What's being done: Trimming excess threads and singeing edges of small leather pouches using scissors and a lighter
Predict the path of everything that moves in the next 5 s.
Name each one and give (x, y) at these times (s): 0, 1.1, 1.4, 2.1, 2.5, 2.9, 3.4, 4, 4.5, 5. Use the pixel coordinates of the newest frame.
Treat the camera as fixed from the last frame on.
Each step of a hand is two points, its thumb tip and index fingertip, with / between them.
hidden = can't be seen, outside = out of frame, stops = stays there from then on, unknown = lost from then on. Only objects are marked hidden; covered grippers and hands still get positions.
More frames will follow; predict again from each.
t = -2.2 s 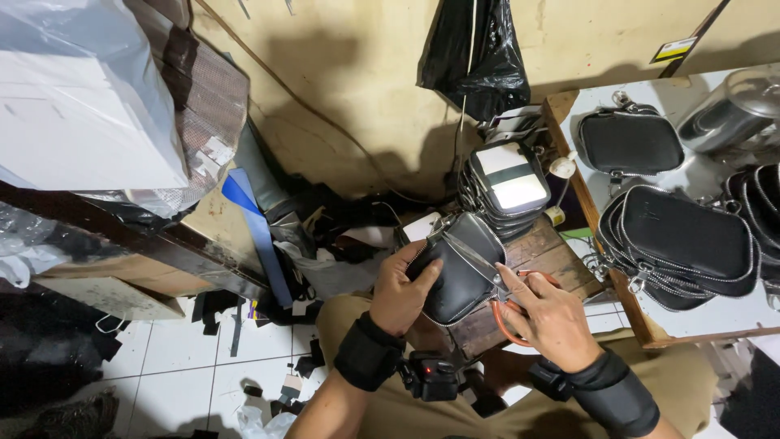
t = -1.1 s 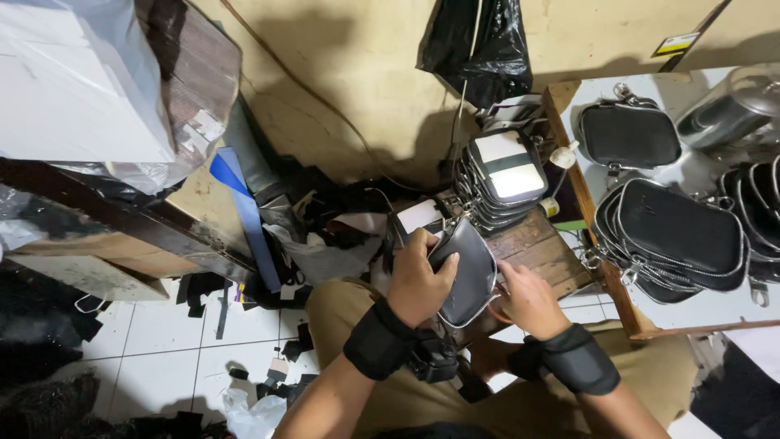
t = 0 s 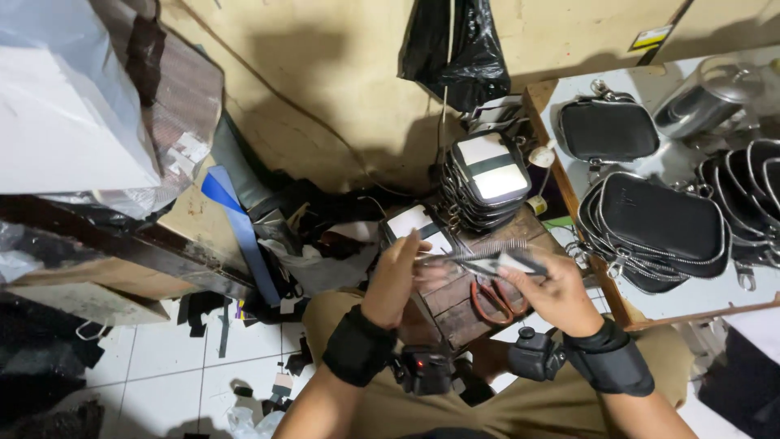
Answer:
left hand: (417, 230)/(431, 247) (457, 257)/(454, 263) (476, 264)/(472, 262) (474, 272)/(465, 272) (480, 278)/(470, 274) (472, 276)/(465, 273) (481, 284)/(477, 283) (479, 283)/(473, 280) (480, 283)/(477, 283) (474, 281)/(469, 280)
right hand: (501, 277)/(497, 251) (511, 257)/(519, 239) (478, 272)/(475, 271) (493, 273)/(481, 268) (491, 271)/(483, 268) (493, 270)/(486, 267) (493, 273)/(484, 274) stops

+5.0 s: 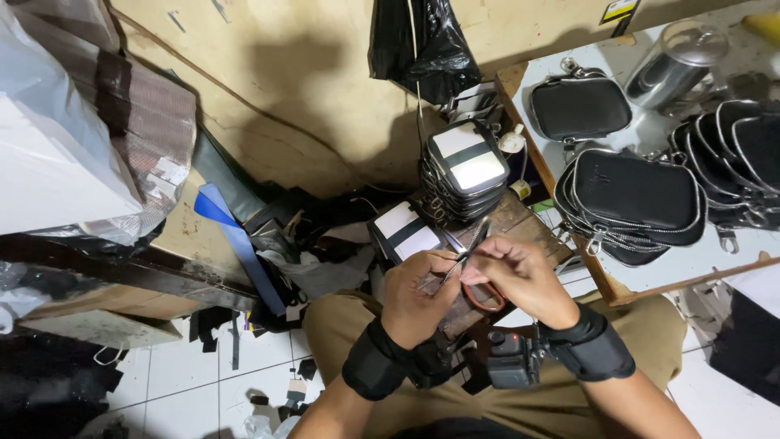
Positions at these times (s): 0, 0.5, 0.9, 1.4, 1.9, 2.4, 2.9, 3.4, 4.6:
black leather zipper pouch panel: (464, 259) (463, 258) (452, 254) (450, 254) (451, 257) (451, 264) (454, 259) (452, 256) (403, 228)
left hand: (457, 272)/(452, 272) (452, 268)/(450, 266) (446, 261)/(445, 258) (443, 251)/(440, 249) (446, 248)/(443, 248) (445, 253)/(443, 250) (450, 252)/(446, 252) (452, 253)/(449, 253) (377, 231)/(371, 237)
right hand: (471, 264)/(465, 267) (473, 265)/(465, 261) (462, 254)/(457, 257) (461, 249)/(455, 248) (462, 264)/(456, 256) (468, 272)/(458, 268) (464, 266)/(457, 264) (463, 272)/(460, 267) (476, 256)/(469, 256)

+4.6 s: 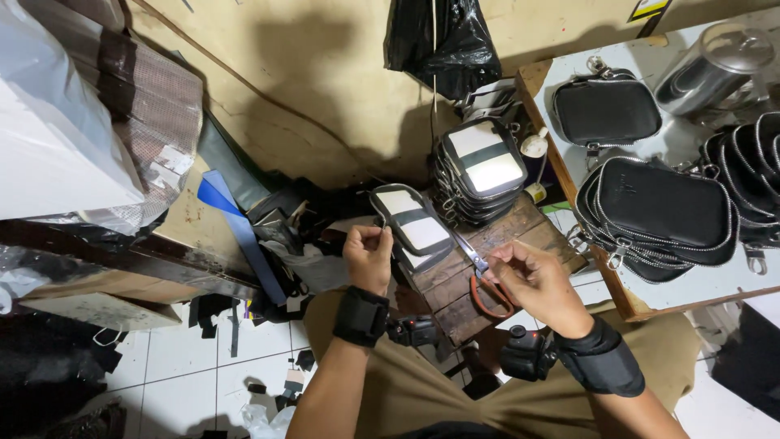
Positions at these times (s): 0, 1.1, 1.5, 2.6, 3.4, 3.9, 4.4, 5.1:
black leather zipper pouch panel: (413, 224) (426, 245) (430, 248) (411, 237) stops
black leather zipper pouch panel: (664, 204) (679, 207) (699, 211) (462, 268) (445, 312) (448, 284) stops
left hand: (386, 228)/(379, 234) (442, 265)/(436, 252) (450, 265)/(447, 253) (455, 283)/(441, 266) (428, 283)/(418, 300) (432, 270)/(407, 239) (456, 273)/(445, 259) (459, 276)/(443, 261)
right hand: (490, 264)/(484, 262) (602, 215)/(605, 218) (710, 227)/(723, 222) (505, 267)/(505, 249) (480, 340)/(466, 329) (473, 313)/(470, 309) (478, 288)/(468, 285) (480, 296)/(469, 293)

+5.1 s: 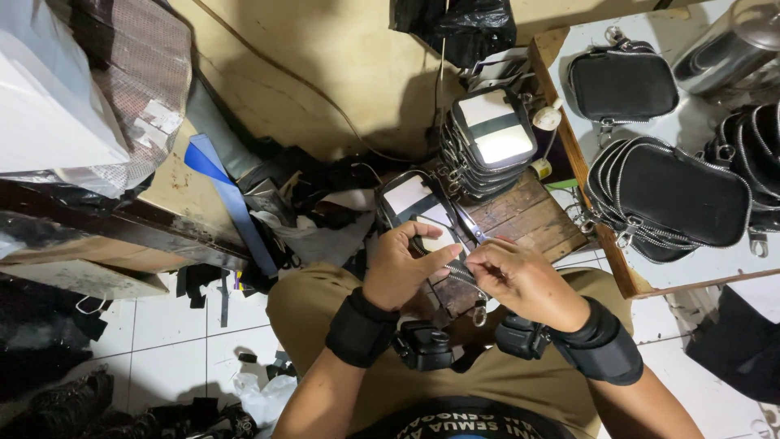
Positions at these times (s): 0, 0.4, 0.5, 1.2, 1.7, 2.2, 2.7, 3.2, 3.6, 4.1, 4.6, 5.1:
black leather zipper pouch panel: (453, 256) (454, 258) (454, 258) (458, 258) (457, 259) (459, 246) (474, 225) (475, 219) (486, 222) (493, 232) (482, 231) (476, 230)
left hand: (458, 249)/(441, 235) (456, 247)/(439, 237) (456, 247)/(438, 238) (457, 246)/(442, 239) (455, 248)/(442, 240) (445, 239)/(440, 217) (443, 251)/(417, 223) (455, 257)/(446, 251) (462, 260)/(455, 250) (459, 255)/(455, 251) (457, 242)/(456, 255) (449, 238)/(453, 256)
right hand: (478, 270)/(468, 267) (478, 269)/(465, 262) (483, 271)/(471, 262) (476, 267)/(464, 260) (479, 267)/(469, 263) (485, 244)/(484, 212) (507, 227)/(521, 194) (492, 235)/(507, 208) (474, 244)/(474, 245) (483, 244)/(488, 249) (471, 247)/(472, 244) (465, 248)/(466, 248)

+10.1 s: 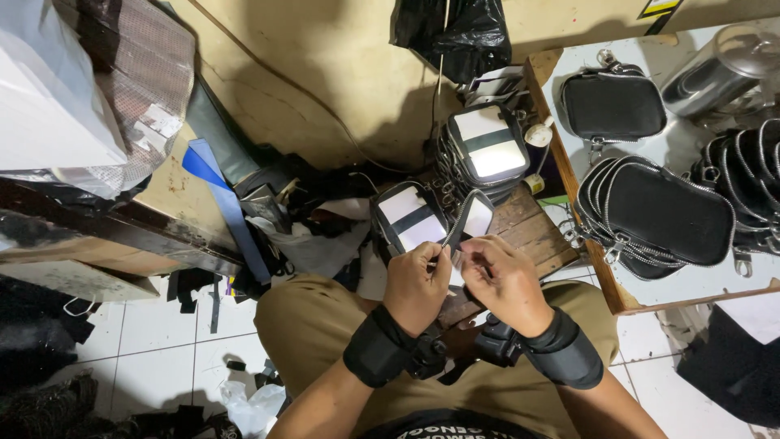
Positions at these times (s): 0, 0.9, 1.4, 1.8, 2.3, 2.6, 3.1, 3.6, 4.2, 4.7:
orange-handled scissors: (475, 284) (475, 284) (475, 284) (476, 262) (476, 258) (486, 259) (494, 261) (501, 267) stops
black leather zipper pouch panel: (468, 234) (466, 235) (446, 232) (437, 229) (433, 226) (426, 221) (440, 219) (454, 222) stops
left hand: (444, 251)/(443, 266) (440, 247)/(439, 263) (420, 240)/(421, 257) (409, 237)/(413, 252) (405, 236)/(413, 247) (396, 230)/(404, 241) (416, 226)/(416, 249) (425, 228)/(430, 242) stops
right hand: (469, 260)/(464, 257) (466, 256)/(465, 256) (476, 251)/(474, 247) (481, 265)/(488, 254) (483, 283)/(487, 259) (493, 280)/(489, 250) (491, 283)/(497, 245) (486, 286)/(491, 254) (486, 284)/(490, 253) (485, 287)/(485, 256)

